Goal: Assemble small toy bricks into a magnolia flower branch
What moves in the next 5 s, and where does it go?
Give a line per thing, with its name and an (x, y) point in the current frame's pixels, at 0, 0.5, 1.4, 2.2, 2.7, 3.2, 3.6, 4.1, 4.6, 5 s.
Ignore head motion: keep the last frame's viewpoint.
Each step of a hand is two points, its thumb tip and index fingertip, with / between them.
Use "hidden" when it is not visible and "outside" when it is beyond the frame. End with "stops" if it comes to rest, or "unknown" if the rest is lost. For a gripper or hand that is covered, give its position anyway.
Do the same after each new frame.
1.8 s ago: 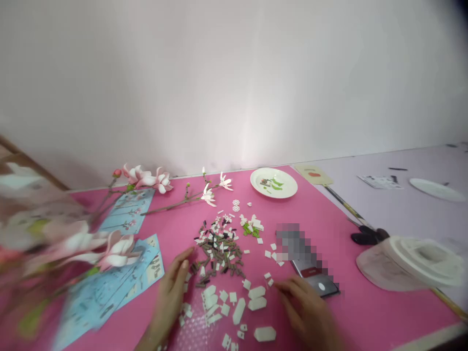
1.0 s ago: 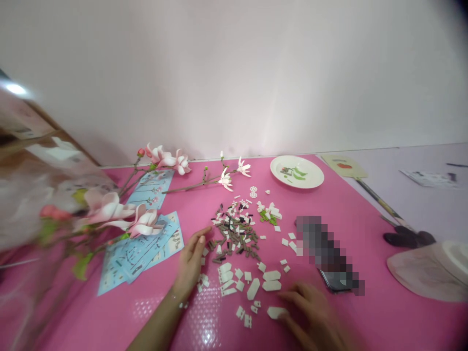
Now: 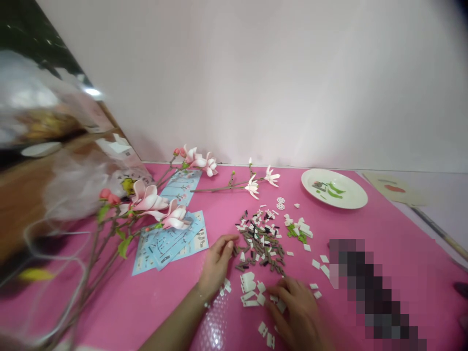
long white flat brick: (249, 295) (249, 295) (249, 295) (249, 295) (249, 295) (249, 295) (249, 295) (249, 295) (241, 300) (238, 304)
left hand: (232, 241)/(239, 238) (219, 235)/(225, 234) (216, 236)/(220, 233) (219, 237)/(224, 235) stops
right hand: (272, 296)/(269, 293) (279, 294)/(275, 294) (307, 310)/(298, 305) (302, 317)/(297, 323) (340, 331)/(337, 336) (324, 326)/(322, 325) (315, 320)/(312, 319) (276, 313)/(268, 317) (258, 308)/(252, 307) (255, 306)/(251, 310)

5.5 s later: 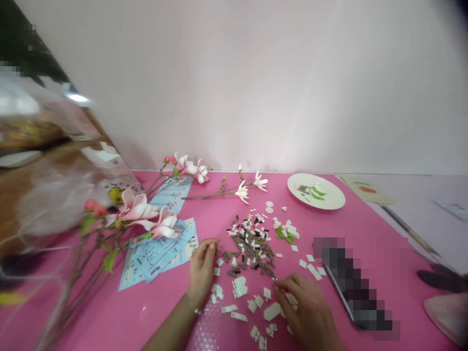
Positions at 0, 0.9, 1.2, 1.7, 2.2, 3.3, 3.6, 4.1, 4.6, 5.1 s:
brown brick stem piece: hidden (225, 250) (234, 255) (243, 274) (246, 277) (232, 255) (230, 254) (230, 254) (237, 254) (237, 257)
left hand: (215, 243)/(219, 242) (220, 248)/(224, 247) (226, 257)/(232, 255) (245, 277)/(246, 280) (245, 283)/(246, 284) (232, 257)/(233, 261) (228, 253)/(228, 259) (222, 254)/(224, 261) (232, 256)/(233, 259) (238, 262)/(239, 268)
right hand: (278, 286)/(275, 287) (275, 268)/(275, 273) (272, 266)/(271, 273) (252, 279)/(247, 280) (253, 282)/(250, 283) (270, 251)/(264, 255) (256, 245)/(252, 251) (254, 252)/(253, 255) (255, 252)/(254, 255) (242, 257)/(241, 257)

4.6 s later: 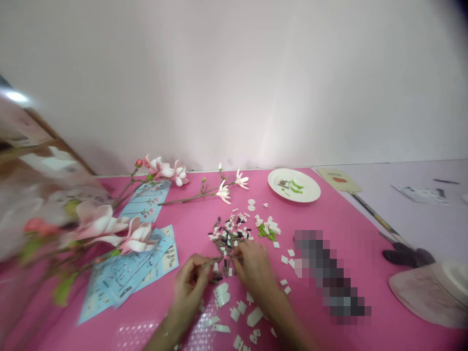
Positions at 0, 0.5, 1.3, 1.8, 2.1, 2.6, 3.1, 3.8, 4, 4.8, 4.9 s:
brown brick stem piece: (216, 260) (216, 264) (213, 260) (204, 258) (204, 257) stops
left hand: (210, 264)/(212, 267) (217, 270)/(218, 275) (211, 264)/(209, 262) (204, 258)/(203, 259) (204, 255)/(201, 253) (205, 256)/(202, 249) (205, 257)/(202, 250) stops
right hand: (236, 255)/(235, 258) (221, 263)/(219, 263) (220, 262)/(217, 260) (239, 249)/(236, 248) (228, 269)/(226, 280) (229, 262)/(223, 263) (238, 248)/(231, 247) (248, 239)/(243, 237) (245, 240)/(243, 240) (244, 244)/(241, 244) (244, 245)/(241, 245)

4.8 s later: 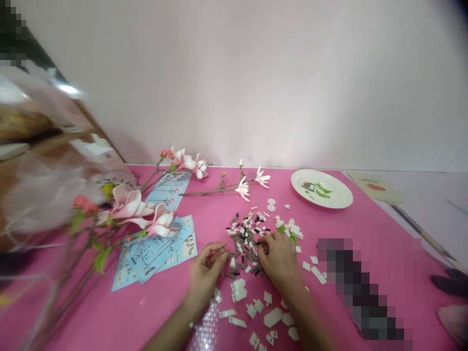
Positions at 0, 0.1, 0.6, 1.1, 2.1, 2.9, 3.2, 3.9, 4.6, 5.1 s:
brown brick stem piece: (227, 252) (228, 252) (228, 253) (233, 256) (234, 256) (235, 258) (235, 258) (236, 261) stops
left hand: (228, 252)/(225, 245) (229, 252)/(225, 246) (230, 253)/(226, 247) (234, 258)/(229, 257) (231, 257)/(227, 256) (234, 259)/(230, 258) (233, 259)/(229, 258) (233, 263)/(229, 264) (239, 269)/(229, 279) (238, 266)/(233, 276)
right hand: (263, 244)/(259, 243) (263, 245)/(260, 245) (263, 244)/(262, 246) (259, 243)/(259, 251) (242, 257)/(240, 260) (243, 257)/(241, 260) (243, 257)/(240, 260) (244, 257)/(240, 261) (244, 261)/(240, 265) (245, 257)/(243, 260)

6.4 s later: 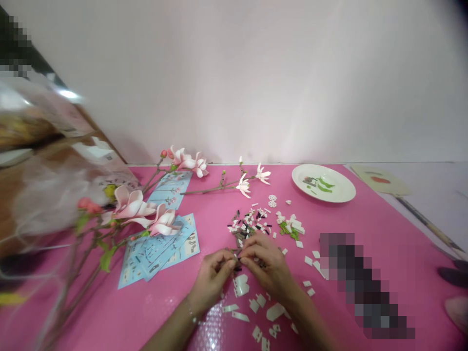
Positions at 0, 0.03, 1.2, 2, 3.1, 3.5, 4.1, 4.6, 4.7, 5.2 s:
brown brick stem piece: (238, 257) (238, 257) (228, 251) (237, 251) (237, 252) (239, 253) (238, 255) (235, 251) stops
left hand: (236, 259)/(237, 268) (236, 258)/(237, 266) (225, 246)/(225, 254) (234, 254)/(232, 253) (234, 252)/(231, 258) (235, 254)/(233, 259) (235, 255)/(234, 260) (231, 253)/(229, 254) (231, 252)/(228, 255) (229, 252)/(226, 262)
right hand: (244, 254)/(242, 260) (244, 253)/(242, 260) (264, 253)/(266, 259) (247, 251)/(244, 253) (246, 253)/(243, 255) (246, 255)/(244, 257) (245, 257)/(244, 260) (244, 254)/(240, 256) (243, 255)/(240, 254) (242, 256)/(241, 258)

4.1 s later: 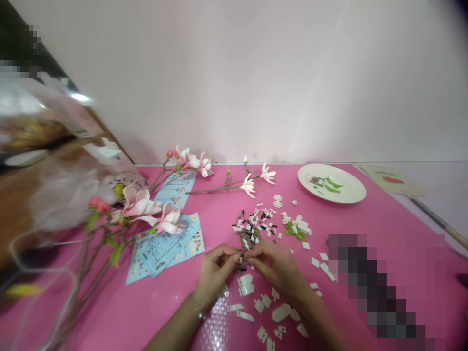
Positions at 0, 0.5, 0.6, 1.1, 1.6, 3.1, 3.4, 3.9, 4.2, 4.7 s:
brown brick stem piece: (244, 254) (240, 251) (239, 251) (240, 253) (236, 254) (234, 253) (235, 254) (235, 253) stops
left hand: (240, 254)/(239, 260) (236, 252)/(234, 253) (236, 251)/(233, 254) (235, 251)/(232, 261) (233, 253)/(233, 271) (230, 249)/(228, 270) (233, 250)/(230, 271) (233, 249)/(227, 269) (234, 252)/(229, 270) (234, 254)/(231, 272)
right hand: (250, 256)/(249, 260) (249, 254)/(245, 256) (248, 255)/(245, 254) (248, 256)/(246, 258) (248, 255)/(250, 258) (245, 266)/(248, 269) (247, 263)/(250, 270) (246, 263)/(253, 274) (245, 263)/(249, 273) (248, 261)/(255, 277)

